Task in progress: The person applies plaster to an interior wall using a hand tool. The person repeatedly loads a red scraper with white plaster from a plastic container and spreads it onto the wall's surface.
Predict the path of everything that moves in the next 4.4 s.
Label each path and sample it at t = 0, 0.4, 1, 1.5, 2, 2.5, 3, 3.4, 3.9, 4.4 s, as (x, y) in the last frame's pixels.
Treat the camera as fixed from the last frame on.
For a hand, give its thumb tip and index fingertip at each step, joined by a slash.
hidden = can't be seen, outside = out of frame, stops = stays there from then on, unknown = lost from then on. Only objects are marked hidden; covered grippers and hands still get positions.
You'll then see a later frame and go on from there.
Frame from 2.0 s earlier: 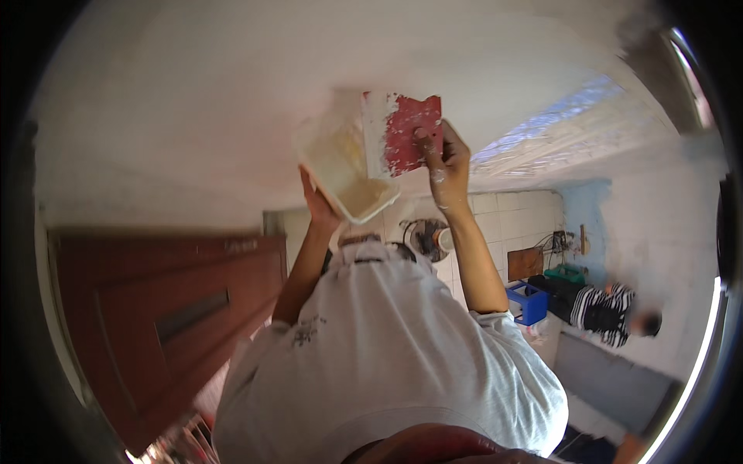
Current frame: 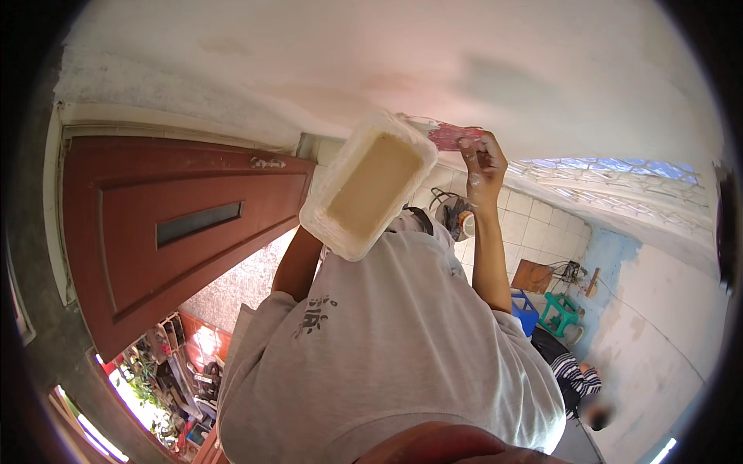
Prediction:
red plaster scraper: (442, 135) (439, 120) (450, 128) (443, 160) (481, 87) (387, 109) (370, 119) (365, 119) (363, 119) (370, 115)
right hand: (460, 142)/(461, 137) (461, 128)/(461, 120) (473, 117)/(468, 104) (443, 148)/(436, 139) (500, 103)/(501, 100) (388, 127)/(394, 119) (374, 117)/(373, 105) (373, 122)/(373, 115) (372, 118)/(374, 115) (376, 121)/(374, 104)

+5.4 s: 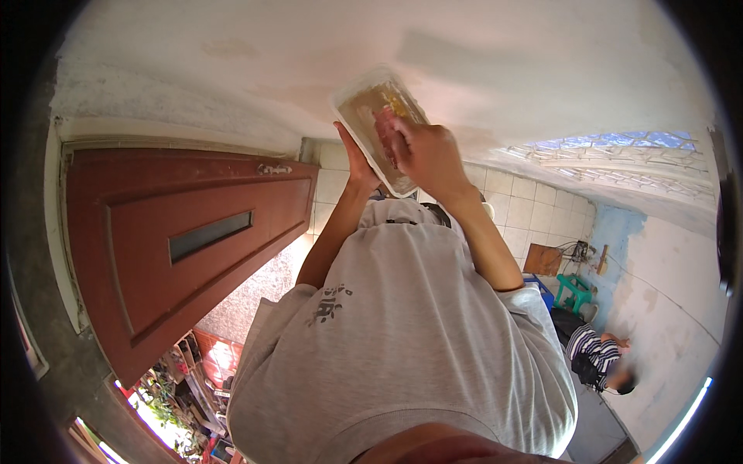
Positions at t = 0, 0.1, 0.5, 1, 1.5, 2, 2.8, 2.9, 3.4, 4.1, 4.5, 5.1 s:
red plaster scraper: (389, 133) (402, 126) (444, 132) (472, 125) hidden hidden hidden hidden hidden hidden hidden hidden
rectangular plastic plaster container: (383, 130) (378, 131) (401, 138) (406, 146) (415, 118) (423, 118) (427, 123) (424, 121) (420, 123) (408, 129) (396, 129) (396, 130)
left hand: (334, 125)/(373, 106) (333, 124)/(375, 104) (357, 123)/(395, 115) (367, 120)/(407, 119) (387, 96)/(420, 99) (396, 96)/(431, 101) (396, 99)/(432, 104) (392, 99)/(428, 103) (387, 105)/(424, 107) (375, 111)/(410, 109) (363, 114)/(396, 109) (361, 112)/(397, 110)
right hand: (394, 137)/(392, 127) (417, 124)/(417, 118) (471, 129)/(457, 123) (498, 134)/(486, 112) unknown

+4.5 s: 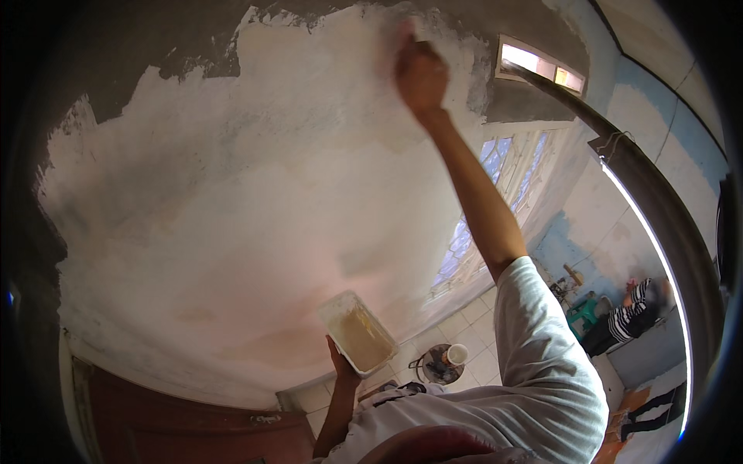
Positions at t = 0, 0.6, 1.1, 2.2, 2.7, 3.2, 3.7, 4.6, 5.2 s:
red plaster scraper: (405, 37) (482, 62) (323, 141) (395, 39) (411, 87) (307, 218) (326, 186) (333, 330) (336, 333)
rectangular plastic plaster container: (358, 333) (358, 333) (368, 318) (345, 334) (343, 329) (338, 330) (340, 331) (316, 352) (340, 342)
left hand: (330, 335)/(349, 321) (329, 333)/(350, 320) (337, 318)/(361, 306) (315, 340)/(334, 324) (317, 335)/(335, 320) (312, 337)/(330, 322) (314, 337)/(331, 323) (290, 364)/(300, 338) (301, 360)/(314, 337)
right hand: (405, 54)/(405, 36) (474, 72)/(471, 67) (352, 145)/(337, 130) (401, 60)/(398, 42) (403, 93)/(395, 77) (331, 225)/(317, 209) (345, 204)/(339, 188) (347, 331)/(346, 324) (353, 335)/(339, 322)

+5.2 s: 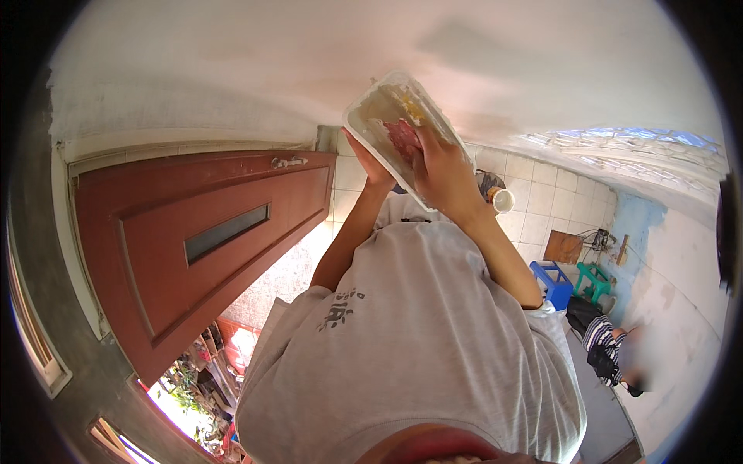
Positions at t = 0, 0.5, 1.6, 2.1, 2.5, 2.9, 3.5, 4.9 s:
red plaster scraper: (402, 138) (417, 144) (510, 142) hidden hidden hidden hidden outside
rectangular plastic plaster container: (404, 133) (427, 133) (433, 134) (473, 110) (471, 99) (426, 108) (393, 119) (358, 120)
left hand: (346, 133)/(377, 111) (368, 130)/(403, 114) (388, 121)/(425, 107) (427, 91)/(473, 92) (416, 85)/(463, 85) (374, 103)/(424, 83) (343, 119)/(392, 91) (313, 133)/(339, 102)
right hand: (422, 153)/(415, 126) (433, 157)/(435, 146) (535, 156)/(523, 131) unknown

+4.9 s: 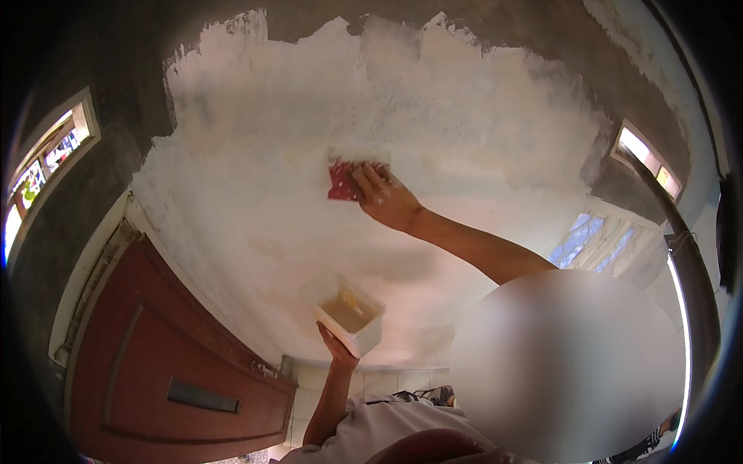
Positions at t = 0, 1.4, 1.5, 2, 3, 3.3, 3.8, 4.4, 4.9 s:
red plaster scraper: (352, 176) (344, 138) (370, 45) (359, 103) (342, 214) (387, 263) (383, 323) (389, 329) (397, 332)
rectangular plastic plaster container: (349, 317) (354, 319) (352, 312) (349, 309) (361, 314) (350, 320) (363, 332) (384, 339) (385, 342)
left hand: (318, 321)/(337, 304) (321, 323)/(341, 307) (321, 320)/(341, 303) (319, 318)/(338, 301) (325, 318)/(346, 302) (311, 324)/(329, 305) (326, 336)/(346, 317) (341, 339)/(361, 327) (344, 335)/(368, 326)
right hand: (372, 184)/(359, 166) (361, 150)/(352, 140) (388, 55)/(385, 42) outside (364, 219)/(347, 206) (400, 257)/(402, 256) (395, 332)/(394, 322) (402, 336)/(397, 322) (408, 333)/(407, 325)

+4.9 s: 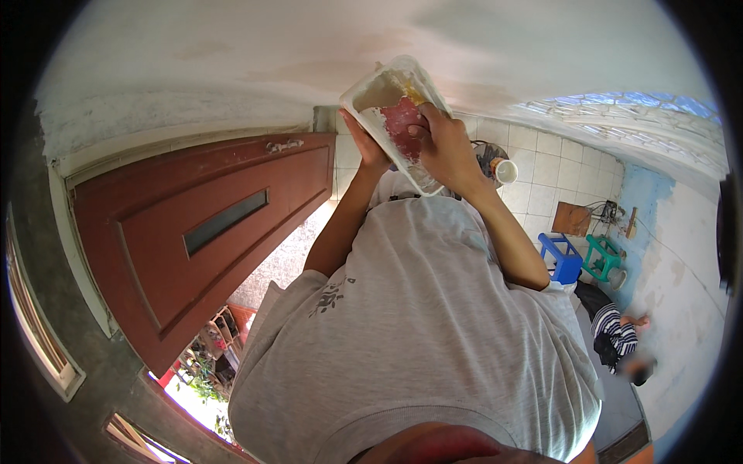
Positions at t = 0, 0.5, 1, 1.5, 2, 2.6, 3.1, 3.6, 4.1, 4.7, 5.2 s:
red plaster scraper: (399, 128) (439, 104) (402, 110) (418, 110) (436, 86) hidden hidden hidden hidden hidden hidden
rectangular plastic plaster container: (398, 118) (386, 113) (390, 112) (396, 111) (394, 108) (379, 67) (365, 60) (354, 63) (344, 62) (344, 63) (353, 66)
left hand: (339, 116)/(375, 95) (341, 112)/(369, 90) (332, 115)/(362, 89) (336, 107)/(367, 83) (334, 102)/(376, 79) (314, 88)/(358, 53) (300, 87)/(340, 47) (292, 94)/(331, 50) (286, 92)/(320, 49) (285, 91)/(322, 48) (303, 89)/(334, 52)
right hand: (416, 129)/(416, 115) (459, 99)/(455, 94) (418, 121)/(417, 113) (435, 117)/(442, 113) (466, 105)/(462, 74) unknown

